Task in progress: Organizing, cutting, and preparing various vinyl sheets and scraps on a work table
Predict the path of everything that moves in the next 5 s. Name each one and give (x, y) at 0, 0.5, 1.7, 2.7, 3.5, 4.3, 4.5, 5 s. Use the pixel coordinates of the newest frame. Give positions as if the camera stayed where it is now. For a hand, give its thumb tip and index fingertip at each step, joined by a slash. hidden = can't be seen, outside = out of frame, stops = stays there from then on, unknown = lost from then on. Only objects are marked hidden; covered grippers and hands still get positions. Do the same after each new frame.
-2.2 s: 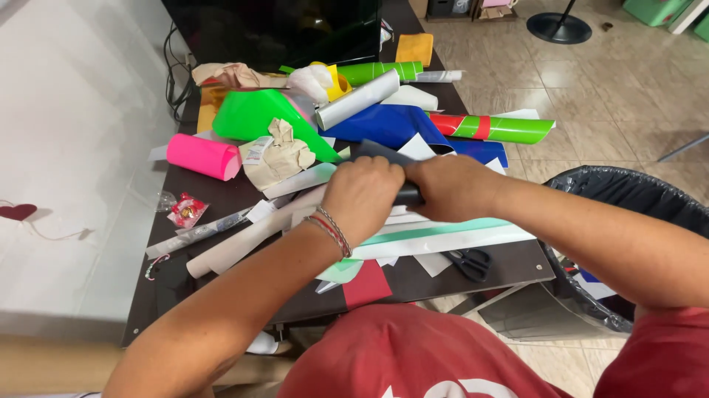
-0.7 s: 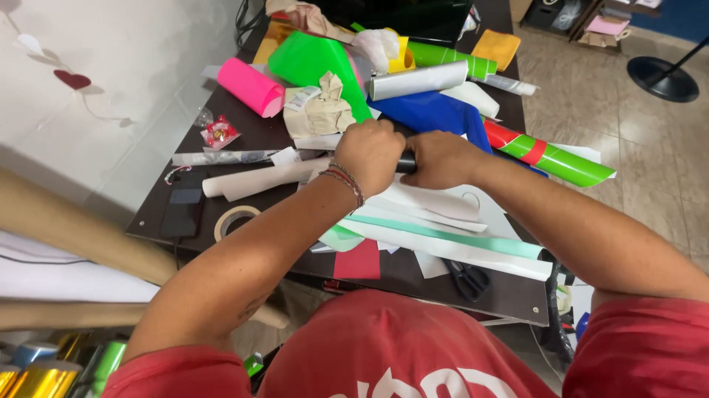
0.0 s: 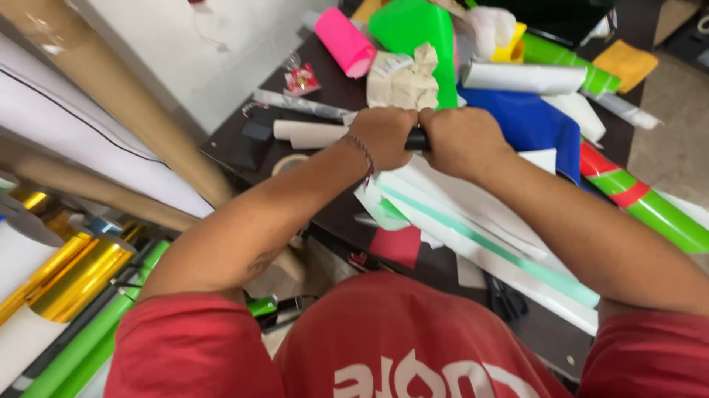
black vinyl sheet: (417, 139) (273, 173) (283, 189) (295, 210) (289, 195) (309, 184) (323, 188) (324, 199)
masking tape roll: (290, 169) (290, 169) (286, 173) (283, 178) (276, 163) (289, 151) (297, 162) (298, 179)
piece of masking tape: hidden hidden (307, 188) (318, 180) (301, 174) (303, 173) (298, 187) (312, 217)
left hand: (408, 146)/(404, 134) (265, 182)/(272, 169) (283, 203)/(286, 182) (281, 208)/(285, 195) (289, 183)/(278, 185) (286, 179)/(297, 169) (308, 194)/(326, 171) (313, 215)/(323, 197)
right hand: (428, 149)/(431, 132) (342, 175)/(349, 165) (320, 184)/(321, 184) (315, 186)/(339, 162) (296, 174)/(289, 171) (301, 179)/(294, 173) (303, 192)/(287, 181) (313, 227)/(347, 211)

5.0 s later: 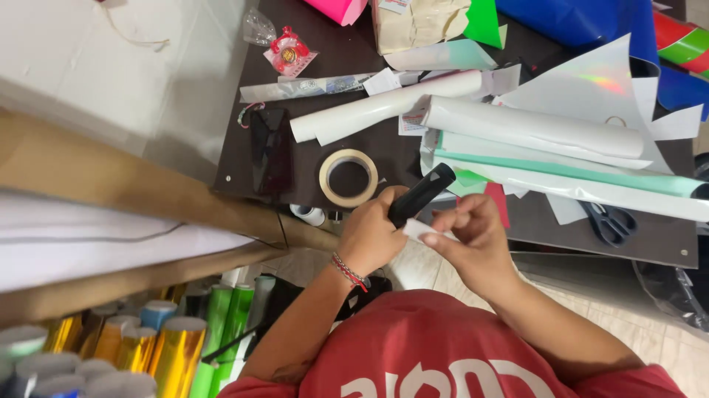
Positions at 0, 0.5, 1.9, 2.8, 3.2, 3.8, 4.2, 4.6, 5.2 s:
black vinyl sheet: (413, 200) (503, 310) outside outside hidden hidden hidden hidden hidden
piece of masking tape: (419, 230) (499, 333) outside hidden hidden hidden hidden hidden hidden
curled mint and white vinyl sheet: (565, 177) (565, 177) (565, 177) (565, 177) (565, 177) (584, 182) (645, 169) outside outside
large notched holographic sheet: (582, 99) (582, 99) (582, 99) (582, 99) (582, 99) (582, 99) (582, 99) (567, 113) (590, 95)
left hand: (412, 224)/(408, 198) (476, 316)/(474, 299) outside outside outside (367, 302)/(362, 295) (488, 234)/(482, 204) (509, 214)/(524, 177) (495, 197)/(499, 169)
right hand: (427, 242)/(457, 209) (494, 343)/(524, 313) outside outside outside (588, 211)/(608, 179) (564, 201)/(581, 176) (624, 131)/(635, 111) (688, 46)/(699, 40)

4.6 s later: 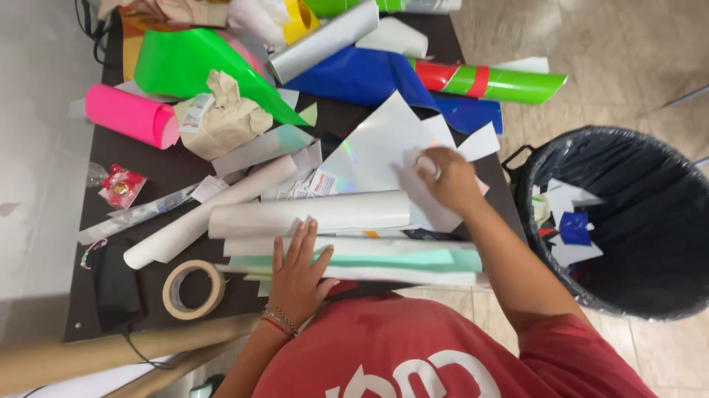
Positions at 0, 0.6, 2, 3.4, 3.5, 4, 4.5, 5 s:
curled mint and white vinyl sheet: (354, 262) (328, 273) stops
large notched holographic sheet: (388, 160) (384, 145) (348, 230) (278, 256) (276, 253) (231, 272) (212, 241) (258, 242)
left hand: (338, 277)/(332, 243) (329, 262)/(323, 237) (251, 213)/(252, 207) (218, 241)/(232, 241) (215, 237)/(230, 242) (159, 248)/(174, 260) (144, 197)/(152, 210) (176, 182)/(184, 191)
right hand: (414, 173)/(420, 152) (414, 104)/(419, 98) (396, 283)/(379, 267) (405, 268)/(398, 267) (405, 269)/(400, 269) (408, 279)/(409, 284) (382, 273)/(374, 258) (387, 267)/(383, 251)

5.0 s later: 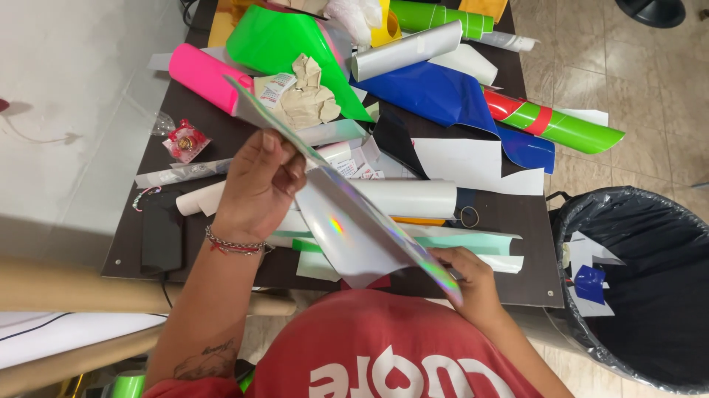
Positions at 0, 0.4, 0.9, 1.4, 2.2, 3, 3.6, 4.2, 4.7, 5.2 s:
large notched holographic sheet: (349, 210) (392, 197) (411, 186) (407, 174) (400, 152) stops
small rectangular iridescent sheet: hidden hidden hidden (297, 25) (263, 155) (267, 179) stops
large bright green vinyl sheet with pale backing: (279, 39) (279, 39) (279, 39) (253, 26) (258, 35) (298, 32) (339, 208) (363, 228) (408, 226) (415, 238)
left hand: (277, 141)/(278, 151) (364, 197)/(361, 155) (340, 108)/(341, 90) (309, 55)/(320, 45) (224, 95)/(227, 88) (272, 41)/(257, 34) (347, 252)/(334, 254) (352, 260)/(361, 257) (304, 254)/(320, 241) (306, 285)/(312, 281)
right hand: (431, 269)/(430, 254) (439, 255)/(444, 246) (447, 248)/(465, 245) unknown

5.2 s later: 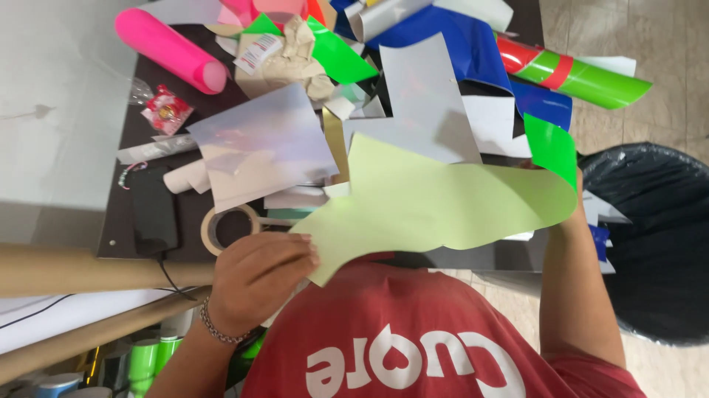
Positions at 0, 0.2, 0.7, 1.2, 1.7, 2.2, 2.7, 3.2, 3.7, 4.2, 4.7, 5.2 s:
large bright green vinyl sheet with pale backing: (427, 205) (409, 219) (483, 237) (436, 183) (392, 181) (384, 186) (377, 199) (357, 164) (346, 154) (362, 164) (424, 237) (412, 202)
pointed green vinyl scrap: (339, 57) (339, 57) (339, 57) (339, 57) (336, 50) (412, 74) (373, 199) (357, 190) (364, 188) (388, 185) hidden hidden
curved green vinyl scrap: (261, 25) (261, 25) (261, 25) (261, 25) (261, 25) (261, 25) (261, 25) (256, 23) outside (402, 1) (439, 202) (423, 192)
left hand: (313, 264)/(319, 260) (396, 293)/(384, 295) (407, 260)/(412, 257) (400, 260)/(404, 230) (386, 236)/(374, 244) (369, 223)/(364, 228) (364, 228)/(361, 237) (366, 241)/(374, 237) (370, 222)/(366, 232) (390, 224)/(391, 233) (403, 236)/(405, 244) (409, 235)/(432, 229)
right hand: (532, 169)/(553, 150) (601, 160)/(610, 145) (631, 324)/(580, 290) (677, 222)/(661, 206) (346, 70)/(352, 52) (428, 85)/(418, 81) (401, 173)/(383, 174) (275, 21)/(275, 18) outside (433, 71)/(417, 59) (485, 239)/(472, 241) (430, 65)/(415, 16)

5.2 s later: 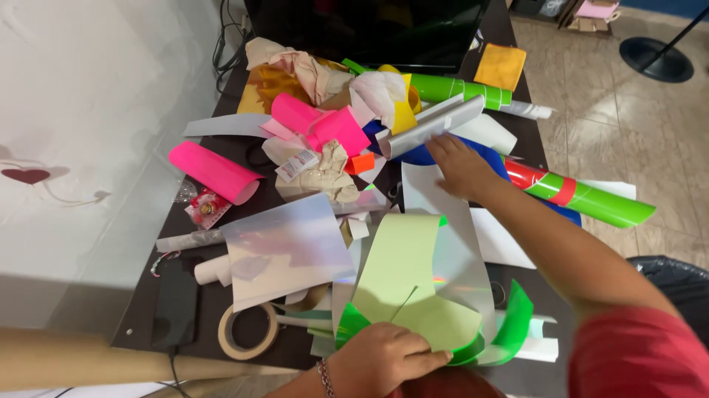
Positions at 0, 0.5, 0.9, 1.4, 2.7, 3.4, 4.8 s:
large bright green vinyl sheet with pale backing: (427, 326) (410, 309) (409, 300) (421, 303) (422, 308) (429, 347) (456, 393)
curved green vinyl scrap: (438, 318) (411, 288) (421, 288) (428, 296) (422, 293) hidden hidden
silver vinyl roll: (432, 126) (402, 193) (421, 196) (421, 196) (418, 197) (434, 220) (434, 220)
blue vinyl sheet: (482, 158) (482, 158) (475, 161) (472, 174) (464, 170) stops
left hand: (424, 362)/(447, 358) (419, 343)/(436, 338) (419, 334)/(427, 332) (416, 344)/(433, 335) (417, 331)/(432, 314) (454, 320)/(448, 267) outside/(436, 381)
right hand: (443, 184)/(429, 145) (436, 195)/(430, 187) (391, 147)/(425, 117) (400, 166)/(423, 132) (444, 230)/(435, 198) (458, 383)/(467, 300) outside/(466, 389)

